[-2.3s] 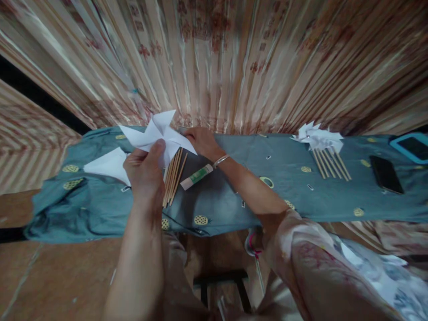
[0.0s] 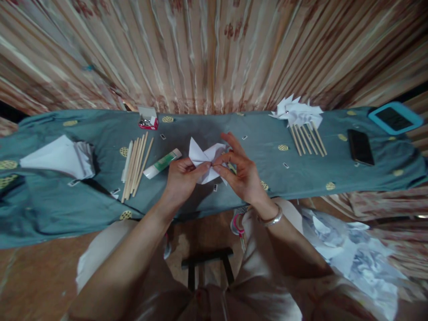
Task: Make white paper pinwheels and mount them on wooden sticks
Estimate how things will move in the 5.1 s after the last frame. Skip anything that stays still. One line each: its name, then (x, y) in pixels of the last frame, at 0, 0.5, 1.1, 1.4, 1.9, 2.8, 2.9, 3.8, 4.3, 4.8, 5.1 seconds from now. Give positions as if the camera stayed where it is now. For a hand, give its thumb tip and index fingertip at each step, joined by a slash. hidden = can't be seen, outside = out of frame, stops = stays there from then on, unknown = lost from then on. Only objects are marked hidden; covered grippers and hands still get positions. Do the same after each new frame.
right hand: (214, 167)/(215, 169) (215, 167)/(214, 169) (214, 167)/(214, 169) (214, 167)/(213, 169) (214, 168)/(215, 169) (217, 167)/(221, 142) (217, 167)/(221, 143) (215, 165)/(222, 147) (214, 165)/(220, 148) (214, 165)/(220, 149) (213, 166)/(217, 150)

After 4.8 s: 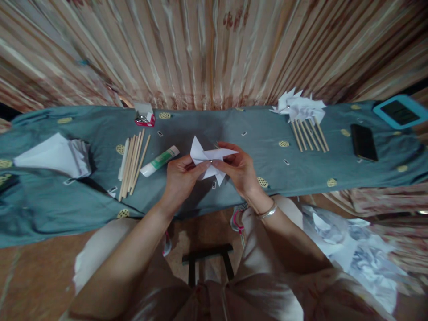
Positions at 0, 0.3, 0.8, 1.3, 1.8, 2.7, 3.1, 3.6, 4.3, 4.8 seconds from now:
white paper pinwheel: (211, 161) (211, 161) (210, 162) (207, 162) (211, 157) (216, 154) (217, 168) (211, 194) (209, 197) (209, 198)
wooden stick: (140, 164) (140, 164) (140, 164) (140, 164) (139, 159) (136, 151) (200, 210) (208, 219) stops
metal thumbtack: (211, 160) (210, 161) (210, 162) (211, 159) (212, 156) (217, 154) (217, 167) hidden hidden hidden
left hand: (214, 162)/(210, 159) (214, 162)/(209, 159) (214, 163)/(210, 158) (211, 163)/(207, 158) (170, 139)/(173, 140) (140, 145)/(138, 143) (205, 189)/(200, 186) (211, 206)/(211, 206) (210, 205)/(215, 213) (210, 203)/(214, 214)
right hand: (211, 162)/(218, 146) (210, 163)/(215, 147) (210, 162)/(211, 156) (208, 163)/(210, 157) (213, 158)/(218, 153) (219, 155)/(222, 150) (218, 168)/(218, 160) (219, 190)/(216, 191) (215, 191)/(210, 193) (215, 192)/(211, 193)

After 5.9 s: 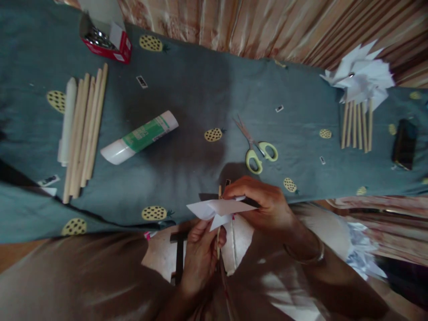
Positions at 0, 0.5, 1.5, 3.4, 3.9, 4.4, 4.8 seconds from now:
white paper pinwheel: (221, 210) (221, 208) (217, 197) (220, 189) (221, 193) (219, 190) (221, 186)
wooden stick: (219, 228) (219, 228) (220, 246) (224, 261) (224, 256) (225, 263) (226, 264)
left hand: (225, 224)/(221, 221) (222, 219)/(223, 218) (225, 225)/(221, 219) (231, 236)/(223, 223) (230, 227)/(224, 219) (235, 247)/(224, 227) (238, 254)/(225, 226)
right hand: (229, 202)/(225, 203) (229, 201)/(224, 200) (223, 191)/(220, 191) (215, 197)/(222, 186) (211, 205)/(226, 187) (216, 195)/(227, 184) (223, 188)/(231, 184)

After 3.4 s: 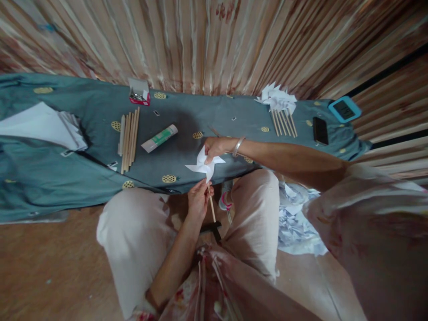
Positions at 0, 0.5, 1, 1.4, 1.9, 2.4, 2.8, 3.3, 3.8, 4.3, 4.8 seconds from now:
white paper pinwheel: (205, 164) (205, 164) (204, 163) (204, 158) (202, 135) (205, 139) (206, 134) (211, 125) (210, 123) (203, 129) (210, 124)
wooden stick: (211, 194) (211, 194) (211, 194) (210, 190) (206, 168) (206, 168) (200, 158) (197, 145) (193, 143) stops
metal thumbtack: hidden hidden hidden hidden (201, 135) (205, 138) (207, 134) (212, 125) (210, 122) (203, 130) (211, 124)
left hand: (213, 182)/(209, 182) (213, 180)/(210, 180) (215, 184)/(210, 183) (215, 184)/(210, 180) (214, 163)/(207, 160) (212, 161)/(207, 161) (207, 155)/(201, 157) (201, 143)/(201, 143) (196, 140)/(198, 142) (197, 143)/(198, 148) (195, 136)/(188, 125)
right hand: (203, 169)/(206, 163) (201, 171)/(208, 160) (203, 166)/(208, 159) (205, 159)/(209, 156) (201, 139)/(203, 136) (202, 141)/(205, 139) (207, 137)/(208, 133) (211, 127)/(212, 124) (209, 123)/(211, 122) (206, 131)/(206, 125) (211, 124)/(211, 128)

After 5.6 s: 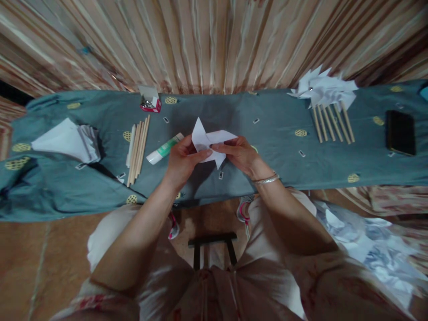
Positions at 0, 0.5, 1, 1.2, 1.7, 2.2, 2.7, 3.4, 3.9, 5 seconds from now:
white paper pinwheel: (210, 145) (209, 146) (209, 145) (210, 146) (212, 148) (211, 148) (204, 142) (214, 148) (222, 146) (216, 151)
left hand: (216, 152)/(209, 140) (211, 149)/(206, 139) (214, 148)/(209, 141) (215, 150)/(211, 143) (215, 152)/(211, 141) (214, 150)/(211, 142) (206, 146)/(201, 140) (212, 145)/(210, 141) (205, 152)/(203, 135) (210, 156)/(208, 156)
right hand: (212, 147)/(212, 142) (213, 145)/(211, 140) (219, 150)/(213, 148) (220, 150)/(214, 147) (219, 151)/(219, 151) (213, 153)/(216, 151) (227, 146)/(230, 145) (213, 149)/(218, 150) (221, 147)/(223, 143) (215, 152)/(217, 152)

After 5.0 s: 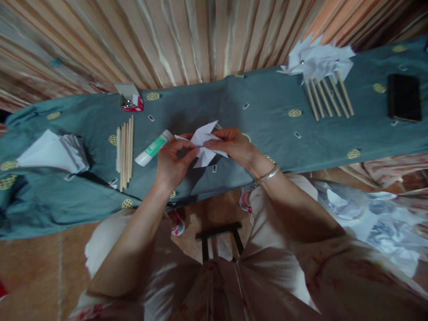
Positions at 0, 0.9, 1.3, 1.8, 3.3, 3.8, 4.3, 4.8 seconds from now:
white paper pinwheel: (203, 144) (204, 143) (204, 145) (204, 142) (190, 138) (197, 140) stops
left hand: (198, 150)/(197, 151) (197, 148)/(197, 151) (197, 149)/(197, 151) (202, 149)/(188, 133) (191, 140)/(187, 141) (199, 143)/(195, 145) stops

